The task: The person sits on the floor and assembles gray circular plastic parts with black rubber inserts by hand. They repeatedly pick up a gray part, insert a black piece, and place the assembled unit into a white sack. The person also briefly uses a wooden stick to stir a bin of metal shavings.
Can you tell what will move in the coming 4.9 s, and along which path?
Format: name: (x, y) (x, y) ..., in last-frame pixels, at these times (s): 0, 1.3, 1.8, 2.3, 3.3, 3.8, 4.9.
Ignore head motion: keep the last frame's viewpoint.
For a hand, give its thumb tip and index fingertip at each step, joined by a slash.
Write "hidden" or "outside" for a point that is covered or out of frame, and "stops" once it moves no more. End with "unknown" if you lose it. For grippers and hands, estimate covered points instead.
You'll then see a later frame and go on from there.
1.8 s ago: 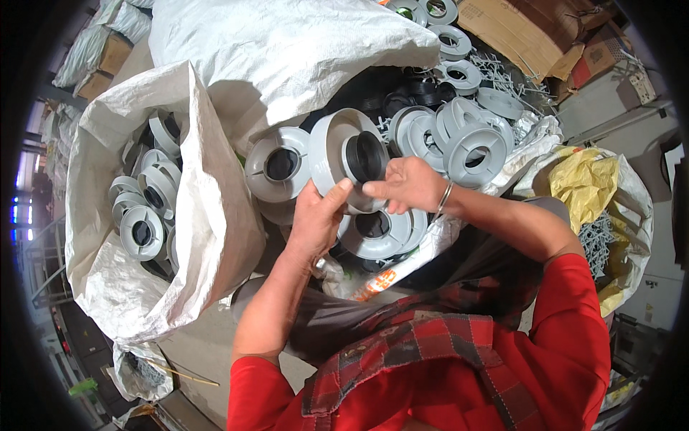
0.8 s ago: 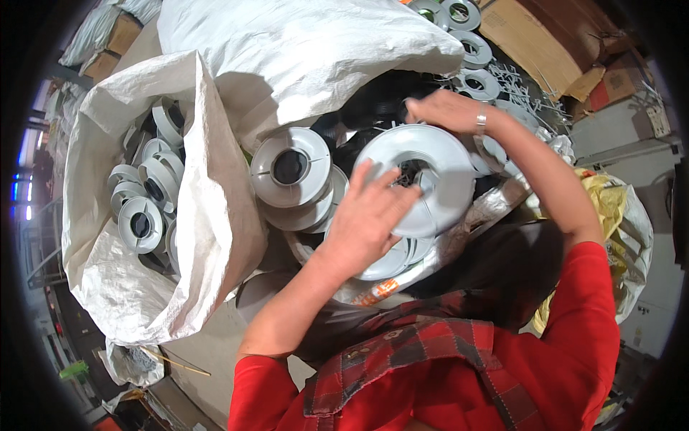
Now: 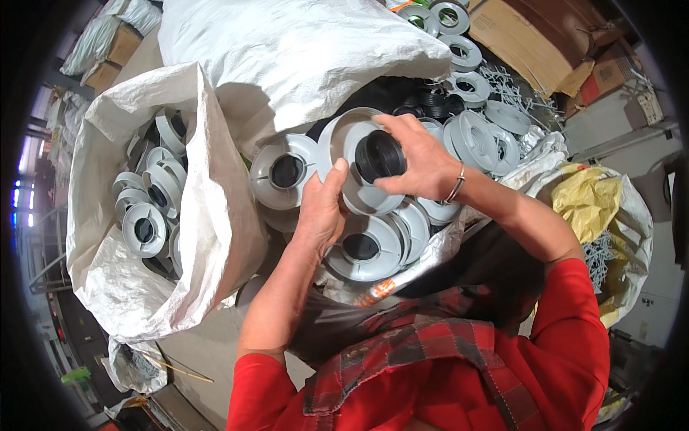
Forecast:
gray plastic ring: (361, 159) (282, 159) stops
gray plastic ring: hidden (405, 162) (387, 160) (421, 169) (387, 176) (390, 203) (384, 190)
black rubber insert: (380, 156) (279, 156) stops
black rubber insert: hidden hidden hidden (437, 101) (401, 173) (405, 205) (399, 186)
left hand: (339, 158)/(352, 153) (391, 170)/(363, 145) (349, 148)/(359, 149) (410, 209)/(416, 166) (370, 175)/(388, 170) (371, 194)/(386, 195) (373, 188)/(386, 182)
right hand: (381, 177)/(380, 133) (401, 143)/(394, 147) (416, 66)/(422, 72) (442, 108)/(438, 106) (423, 182)/(411, 145) (437, 226)/(395, 201) (412, 213)/(393, 158)

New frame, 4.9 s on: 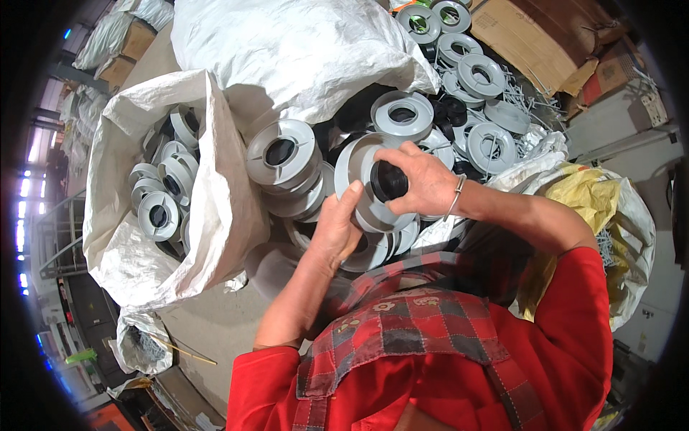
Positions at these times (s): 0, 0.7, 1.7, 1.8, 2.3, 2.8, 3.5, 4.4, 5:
gray plastic ring: (375, 183) (375, 176) (270, 117) stops
gray plastic ring: (402, 115) (402, 115) (396, 122) (391, 118) (392, 163) (396, 193) (335, 198) stops
gray plastic ring: hidden hidden (426, 143) (426, 143) (426, 143) (426, 143) (420, 153) (363, 129) (387, 143)
black rubber insert: (389, 180) (392, 172) (264, 115) stops
black rubber insert: hidden hidden (445, 107) (434, 105) (405, 165) (408, 199) (333, 195) hidden hidden
black rubber insert: hidden hidden hidden hidden hidden hidden hidden (424, 116) (399, 143)
left hand: (355, 180)/(371, 175) (360, 173)/(375, 169) (378, 133)/(380, 139) (380, 130)/(381, 125) (373, 164)/(385, 166) (368, 182)/(384, 185) (391, 216)/(383, 177) (359, 132)/(356, 130) (377, 149)/(379, 140)
right hand: (395, 205)/(378, 154) (395, 192)/(385, 146) (450, 121)/(451, 119) (441, 120)/(444, 117) (417, 187)/(400, 138) (429, 212)/(396, 181) (430, 152)/(446, 143) (434, 116)/(427, 105) (405, 159)/(404, 115)

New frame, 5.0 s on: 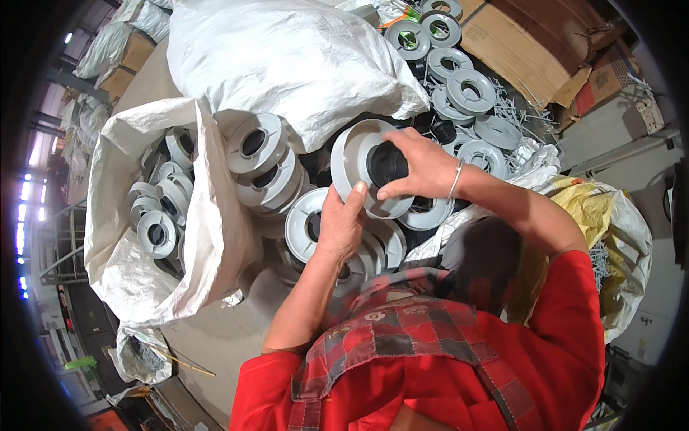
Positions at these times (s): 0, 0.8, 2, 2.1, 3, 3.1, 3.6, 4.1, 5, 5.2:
gray plastic ring: (371, 169) (328, 187) (312, 209) stops
gray plastic ring: (424, 209) (422, 201) (379, 163) (380, 164) (251, 137) (257, 120) stops
gray plastic ring: (404, 166) (404, 166) (404, 166) (404, 166) (404, 166) (404, 166) (412, 169) (403, 169) (340, 201) (311, 209)
black rubber insert: (388, 165) hidden (306, 213) (306, 213) (306, 213) (306, 213) (306, 213) hidden hidden hidden
black rubber insert: hidden hidden (394, 160) (398, 162) (250, 137) (251, 133) (257, 117) stops
black rubber insert: hidden hidden hidden hidden hidden hidden (435, 143) (412, 163) (366, 189) (333, 200)
left hand: (358, 179)/(362, 168) (346, 235)/(320, 197) (368, 157)/(378, 153) (370, 166)/(377, 160) (330, 160)/(300, 126) (404, 161)/(390, 143) (397, 168)/(390, 167) (380, 163)/(388, 156) (359, 224)/(323, 181) (329, 222)/(309, 186)
right hand: (387, 187)/(387, 141) (401, 167)/(414, 164) (409, 174)/(403, 158) (406, 178)/(396, 146) (438, 145)/(443, 138) (437, 154)/(437, 144) (440, 144)/(443, 137) (413, 163)/(417, 142) (362, 211)/(374, 178) (354, 211)/(357, 178)

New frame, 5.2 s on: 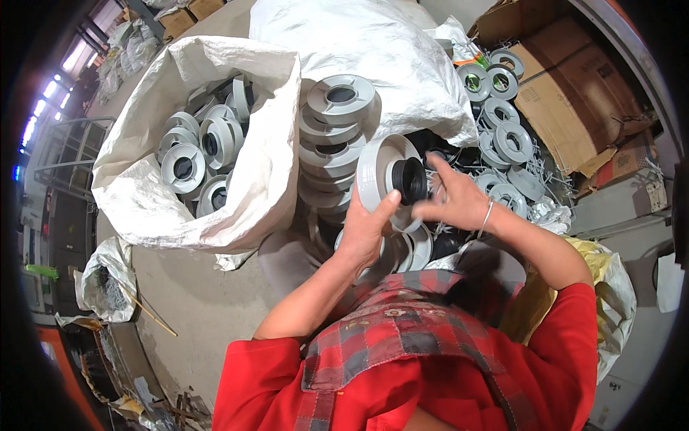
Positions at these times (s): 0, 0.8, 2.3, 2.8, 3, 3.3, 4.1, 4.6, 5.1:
gray plastic ring: (390, 181) (393, 182) (319, 106) hidden hidden hidden hidden hidden hidden
black rubber insert: (409, 181) (409, 193) (334, 105) hidden hidden hidden hidden hidden hidden
left hand: (406, 196)/(385, 164) (410, 229)/(391, 183) (300, 112)/(282, 110) (377, 186)/(376, 145) (388, 213)/(409, 188) (375, 210)/(393, 190) (403, 81)/(398, 85) (175, 151)/(165, 145) (373, 249)/(345, 217)
right hand: (420, 197)/(426, 173) (402, 171)/(398, 184) outside/(347, 10) (428, 66)/(444, 69) (472, 111)/(482, 119) (441, 110)/(454, 98) (461, 91)/(464, 100) (353, 95)/(366, 81) (435, 193)/(453, 187)

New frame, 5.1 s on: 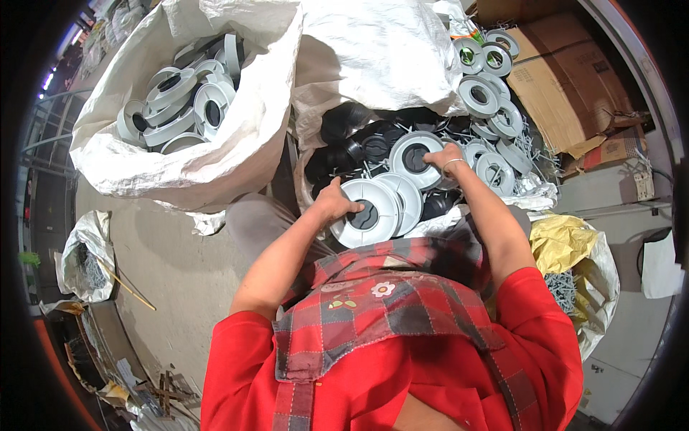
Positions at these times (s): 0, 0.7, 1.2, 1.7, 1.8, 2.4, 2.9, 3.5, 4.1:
gray plastic ring: (453, 163) (453, 163) (453, 163) (453, 163) (443, 160) (373, 173) (150, 55) (178, 107) (178, 107)
gray plastic ring: (494, 175) (494, 175) (494, 175) (494, 175) (494, 175) (494, 175) (489, 178) (442, 192) (353, 144)
gray plastic ring: hidden hidden hidden hidden (475, 157) (475, 157) (475, 157) (441, 168) (446, 171)
black rubber insert: hidden hidden hidden hidden hidden (381, 180) (128, 73) (179, 105) (179, 105)
left hand: (363, 207)/(334, 174) (359, 229)/(333, 198) (406, 232)/(369, 131) (280, 140)/(276, 96) (342, 159)/(338, 132) (366, 166)/(366, 168) (247, 63)/(221, 33) (433, 188)/(438, 174) (363, 137)/(357, 136)
right hand: (427, 155)/(445, 152) (389, 199)/(404, 195) (444, 173)/(440, 151) (429, 133)/(448, 124) (422, 167)/(445, 149) (397, 173)/(397, 161) (500, 178)/(525, 162) (452, 171)/(457, 174) (431, 132)/(427, 123)

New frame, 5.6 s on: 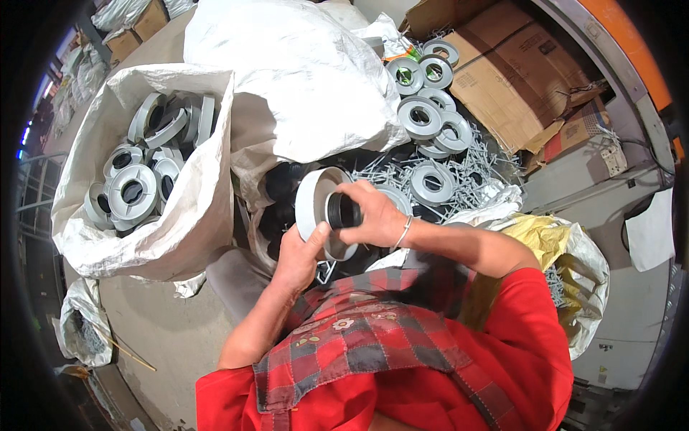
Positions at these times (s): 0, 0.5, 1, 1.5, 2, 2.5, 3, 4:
gray plastic ring: (326, 213) (346, 203) (329, 214) (111, 145) (135, 163) stops
gray plastic ring: (394, 200) (394, 200) (394, 200) (387, 207) (303, 229) (294, 216) (314, 234) (110, 188)
black rubber insert: (343, 210) (336, 202) (347, 210) (106, 146) (134, 161) stops
black rubber insert: hidden hidden hidden hidden (310, 188) (289, 203) (317, 239) (109, 188)
left hand: (325, 225)/(327, 218) (317, 263)/(325, 222) (335, 273)/(328, 225) (245, 214)/(213, 175) (293, 227)/(294, 225) (284, 214)/(291, 213) (294, 228)/(309, 227) (300, 203)/(288, 186)
right hand: (341, 230)/(338, 193) (358, 185)/(333, 198) (353, 203)/(337, 203) (371, 231)/(375, 198) (329, 199)/(331, 196) (321, 215)/(323, 213) (338, 246)/(310, 218) (425, 215)/(425, 194)

